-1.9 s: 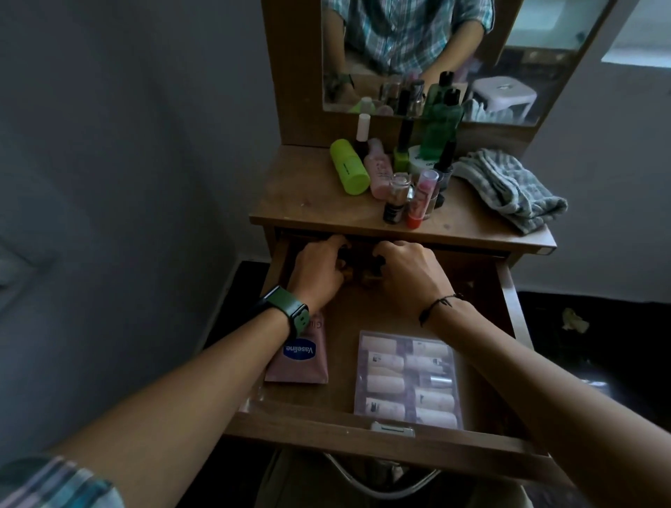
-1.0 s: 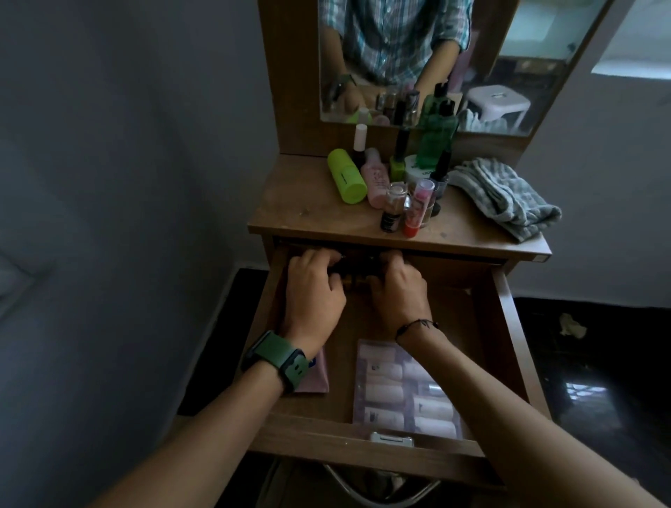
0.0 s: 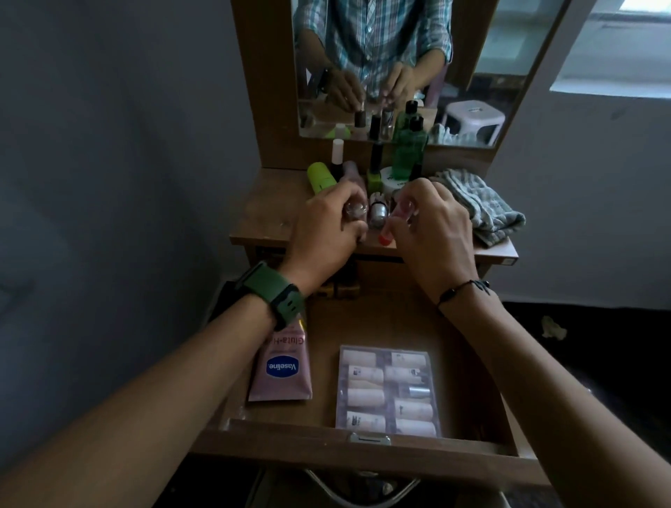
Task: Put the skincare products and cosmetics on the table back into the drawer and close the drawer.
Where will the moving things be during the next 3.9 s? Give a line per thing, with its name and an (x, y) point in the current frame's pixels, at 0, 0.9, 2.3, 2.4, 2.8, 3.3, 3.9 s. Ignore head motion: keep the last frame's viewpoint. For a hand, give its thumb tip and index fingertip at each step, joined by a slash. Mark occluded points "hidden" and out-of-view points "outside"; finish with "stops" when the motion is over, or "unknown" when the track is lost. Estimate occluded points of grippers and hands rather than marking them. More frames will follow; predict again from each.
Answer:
dark nail polish with white cap: (337, 160) (337, 160) (337, 160) (337, 160) (337, 160) (338, 164) (331, 241)
green nail polish with black cap: (374, 172) (374, 172) (374, 172) (374, 172) (374, 172) (374, 170) (381, 247)
pink lip balm tube with red end: (396, 221) (347, 286) (343, 295) stops
small dark bottle with silver cap: (355, 214) (318, 295) stops
left hand: (363, 221)/(365, 199) (314, 299)/(319, 276) (353, 220)/(358, 203) (358, 192)/(365, 182) (323, 144)/(328, 130) (333, 128)/(337, 132) (333, 221)/(342, 209)
right hand: (395, 214)/(401, 205) (346, 285)/(344, 265) (435, 209)/(430, 203) (446, 180)/(439, 176) (381, 125)/(370, 121) (381, 136)/(372, 135) (400, 212)/(378, 212)

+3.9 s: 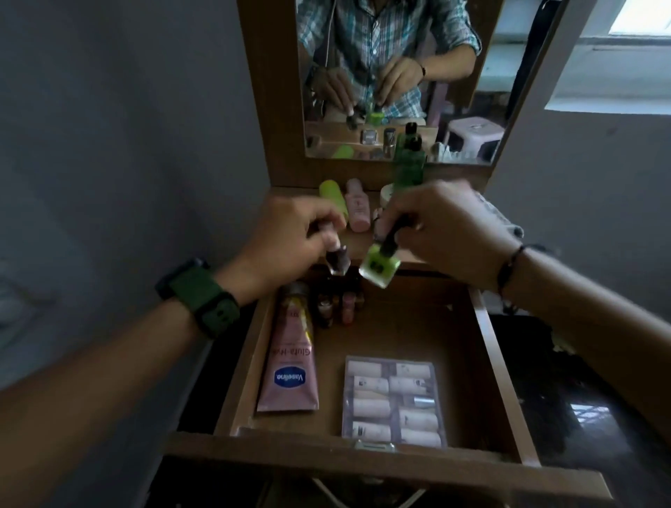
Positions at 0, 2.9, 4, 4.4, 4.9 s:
lime green bottle: (333, 197) (315, 174) (417, 315) (422, 332) (423, 320)
pink spray bottle: (358, 205) (343, 192) (447, 322) (439, 342) (449, 318)
dark nail polish with white cap: (335, 255) (327, 332) stops
green nail polish with black cap: (382, 260) (355, 327) stops
left hand: (337, 235)/(346, 224) (336, 170)/(328, 177) (423, 327)/(411, 298) (422, 334)/(411, 310) (416, 352)/(425, 302)
right hand: (400, 227)/(379, 227) (326, 164)/(340, 164) (451, 331)/(441, 310) (432, 333)/(428, 317) (444, 343)/(438, 328)

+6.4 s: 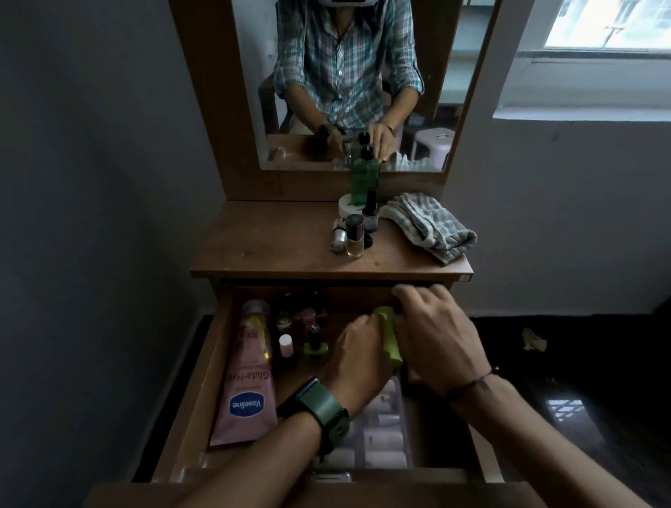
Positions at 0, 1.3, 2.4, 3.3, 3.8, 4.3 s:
small shiny silver bottle: (339, 237) (265, 352) (292, 404) stops
clear bottle with dark cap: (355, 236) (337, 325) (294, 370) (289, 375) stops
left hand: (382, 338)/(390, 319) (279, 366)/(279, 342) (300, 402)/(291, 366) (301, 375)/(283, 376) (280, 342)/(275, 357) (358, 226)/(371, 212)
right hand: (398, 323)/(397, 312) (329, 332)/(334, 301) (288, 371)/(280, 345) (322, 355)/(304, 348) (333, 323)/(325, 323) (389, 193)/(383, 177)

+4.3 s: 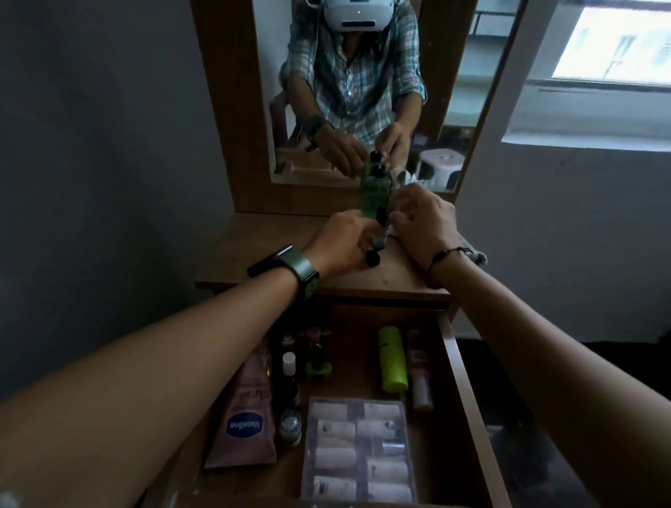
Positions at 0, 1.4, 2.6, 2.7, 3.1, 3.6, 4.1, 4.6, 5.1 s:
green glass bottle with black cap: (375, 194) (375, 194) (375, 194) (375, 194) (375, 194) (377, 199) (374, 278) (357, 331) (354, 330)
left hand: (368, 243)/(381, 229) (357, 318)/(362, 314) (356, 308)/(360, 307) (357, 307)/(365, 307) (358, 210)/(360, 201) (373, 197)/(364, 185) (368, 275)/(374, 248) (345, 325)/(348, 320) (340, 317)/(346, 309)
right hand: (400, 211)/(394, 195) (373, 330)/(372, 312) (380, 318)/(385, 307) (387, 318)/(387, 304) (399, 225)/(394, 215) (385, 195)/(386, 175) (383, 279)/(388, 255) (361, 337)/(364, 316) (359, 331)/(360, 309)

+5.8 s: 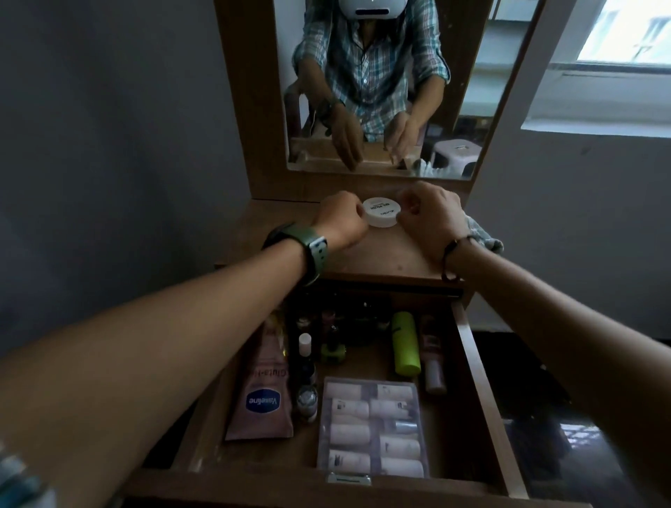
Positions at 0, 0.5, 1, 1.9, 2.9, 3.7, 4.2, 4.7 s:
wooden drawer: (351, 406) (351, 406) (351, 406) (351, 406) (351, 406) (349, 432) (349, 380) (352, 331)
round white cream jar: (381, 212) (378, 210) (383, 220) (368, 353) (366, 385) stops
left hand: (360, 218)/(361, 213) (365, 206)/(360, 202) (365, 217)/(375, 212) (367, 379)/(370, 363) (359, 352)/(370, 324) (128, 418)/(153, 431) (169, 338)/(187, 371) (198, 282)/(196, 272)
right hand: (407, 208)/(400, 201) (368, 222)/(388, 195) (364, 233)/(389, 192) (371, 356)/(382, 333) (392, 347)/(389, 323) (558, 456)/(523, 443) (521, 371)/(490, 373) (527, 290)/(513, 286)

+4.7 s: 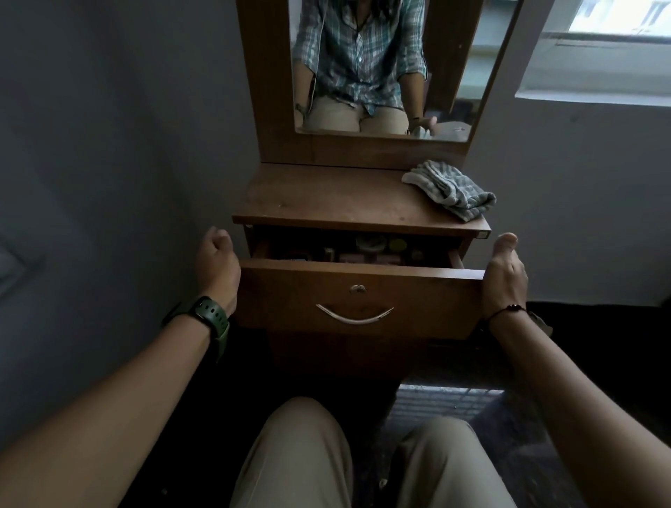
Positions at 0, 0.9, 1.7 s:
wooden drawer: (358, 279) (357, 261) (356, 253)
left hand: (218, 230)/(214, 225) (238, 194)/(247, 208) (241, 199)/(242, 200)
right hand: (515, 229)/(503, 232) (511, 211)/(481, 220) (500, 202)/(476, 209)

